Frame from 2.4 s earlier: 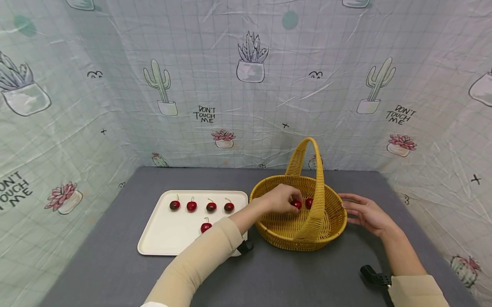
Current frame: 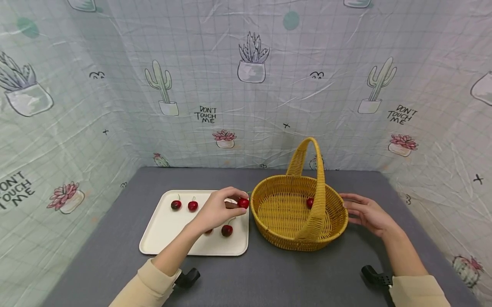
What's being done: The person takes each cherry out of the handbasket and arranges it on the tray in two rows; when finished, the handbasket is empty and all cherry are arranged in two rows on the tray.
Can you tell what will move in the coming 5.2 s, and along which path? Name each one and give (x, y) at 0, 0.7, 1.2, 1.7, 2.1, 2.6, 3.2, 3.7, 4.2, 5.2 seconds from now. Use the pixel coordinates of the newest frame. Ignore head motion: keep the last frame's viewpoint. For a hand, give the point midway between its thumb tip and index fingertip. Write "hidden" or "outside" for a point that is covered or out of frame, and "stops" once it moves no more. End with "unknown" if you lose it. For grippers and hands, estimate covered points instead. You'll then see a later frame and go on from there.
red cherry: (243, 203) (222, 217) (200, 220) (187, 222) stops
left hand: (245, 206) (224, 219) (201, 224) (187, 227) (186, 228) (186, 229) (186, 219) (213, 203) (234, 194) (273, 191)

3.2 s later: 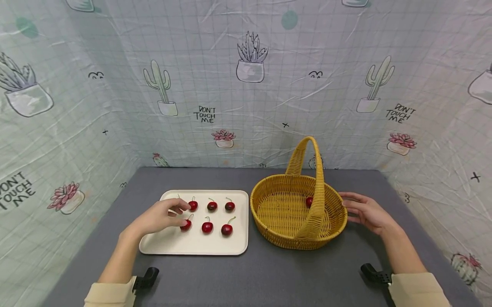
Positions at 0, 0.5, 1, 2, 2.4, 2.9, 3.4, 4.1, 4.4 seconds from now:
left hand: (186, 218) (213, 202) (234, 193) (272, 191) (286, 192) (301, 198) (310, 200) (311, 206) (310, 211)

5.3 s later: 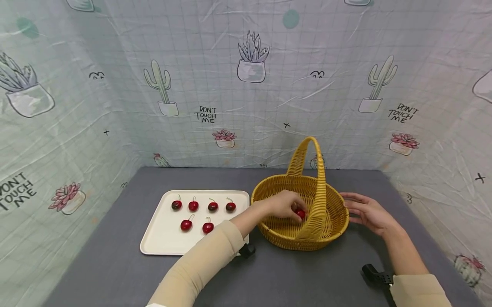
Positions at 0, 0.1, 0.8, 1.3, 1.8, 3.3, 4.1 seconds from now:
red cherry: (301, 214) (298, 212) (276, 198) (264, 198) (247, 198) (190, 212) (170, 224)
left hand: (304, 218) (301, 217) (280, 201) (267, 201) (250, 202) (191, 215) (171, 229)

